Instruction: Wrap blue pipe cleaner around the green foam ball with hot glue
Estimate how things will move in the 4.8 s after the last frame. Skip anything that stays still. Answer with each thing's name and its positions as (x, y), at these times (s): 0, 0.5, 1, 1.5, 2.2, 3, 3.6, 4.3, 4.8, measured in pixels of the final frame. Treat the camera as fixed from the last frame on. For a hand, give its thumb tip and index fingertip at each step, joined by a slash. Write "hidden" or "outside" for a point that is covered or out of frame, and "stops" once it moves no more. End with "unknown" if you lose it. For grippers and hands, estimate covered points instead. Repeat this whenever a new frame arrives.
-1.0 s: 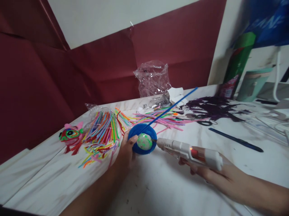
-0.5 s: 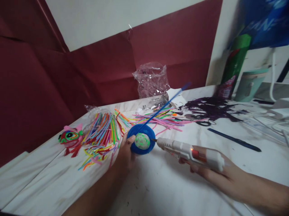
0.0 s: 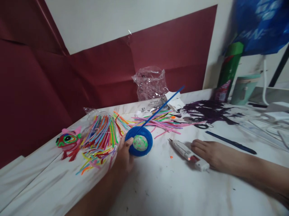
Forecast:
green foam ball wrapped in blue pipe cleaner: (140, 141) (143, 143) (149, 148) (151, 148) (153, 149) (152, 149) (154, 150) stops
white hot glue gun: (189, 154) (195, 148) (205, 145) stops
left hand: (134, 137)/(130, 131) (139, 139)/(135, 132) (149, 147)/(139, 137) (153, 149)/(141, 137) (154, 150)/(141, 137) (154, 148)/(141, 138) (157, 151)/(143, 140) stops
right hand: (206, 155)/(194, 156) (211, 153)/(199, 146) (165, 146)/(164, 151) (163, 148)/(166, 153) (165, 149)/(168, 154) (165, 150)/(168, 154) (165, 151)/(168, 156) stops

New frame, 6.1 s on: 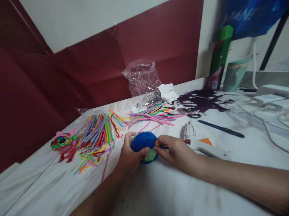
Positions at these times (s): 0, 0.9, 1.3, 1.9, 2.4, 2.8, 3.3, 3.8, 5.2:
green foam ball wrapped in blue pipe cleaner: (144, 147) (140, 143) (141, 144) (146, 147) (145, 147) (146, 148) (140, 143) (137, 142) (138, 141)
white hot glue gun: (190, 136) (190, 136) (190, 136) (190, 136) (190, 136) (190, 136) (187, 139) (185, 142) (174, 148)
left hand: (149, 147)/(136, 135) (140, 140)/(131, 134) (141, 142)/(133, 135) (152, 150)/(137, 136) (151, 150)/(136, 136) (153, 151)/(139, 136) (138, 139)/(132, 133) (134, 136)/(131, 133) (133, 137)/(131, 133)
right hand: (157, 147)/(158, 151) (168, 128)/(166, 131) (163, 140)/(157, 145) (157, 148)/(158, 155) (158, 145)/(159, 152) (158, 149)/(158, 156) (168, 129)/(172, 137) (180, 132)/(186, 142) (173, 157)/(175, 160)

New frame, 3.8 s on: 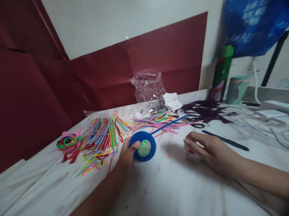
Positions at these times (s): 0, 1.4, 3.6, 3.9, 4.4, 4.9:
white hot glue gun: (191, 149) (180, 155) (184, 153) stops
left hand: (140, 141)/(137, 137) (140, 142)/(137, 138) (144, 143)/(140, 138) stops
right hand: (186, 140)/(192, 150) (180, 164)/(182, 168) (182, 163)/(179, 165) (181, 163)/(178, 164) (182, 161)/(177, 162) (183, 161)/(181, 166)

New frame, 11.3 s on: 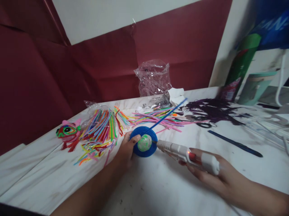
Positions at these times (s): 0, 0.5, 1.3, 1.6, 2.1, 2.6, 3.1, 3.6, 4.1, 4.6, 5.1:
white hot glue gun: (187, 156) (188, 154) (188, 158) (188, 157) (188, 158) (187, 161) (188, 158) (187, 162) (186, 164) (187, 162) (187, 162)
right hand: (185, 168)/(182, 168) (186, 166)/(182, 166) (186, 168)/(184, 170) (187, 166)/(186, 171) (187, 169)/(188, 173) (188, 170)/(185, 171) (188, 168)/(190, 175) (189, 172)/(190, 178) (188, 173)/(189, 179) (189, 170)/(193, 180) (189, 169)/(190, 177)

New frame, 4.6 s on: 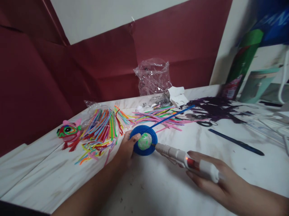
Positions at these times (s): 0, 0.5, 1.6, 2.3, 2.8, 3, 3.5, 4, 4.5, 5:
white hot glue gun: (186, 161) (186, 160) (187, 157) (187, 159) (188, 157) (188, 156) (189, 156) stops
left hand: (141, 133)/(138, 131) (141, 133)/(138, 131) (141, 134)/(138, 131) (142, 134)/(138, 132) (142, 135)/(138, 132) (141, 135)/(139, 131) (145, 138)/(141, 133) (146, 138)/(141, 133) (144, 136)/(140, 133) (145, 138)/(141, 133)
right hand: (189, 169)/(192, 179) (188, 168)/(190, 175) (187, 166)/(190, 172) (188, 167)/(189, 172) unknown

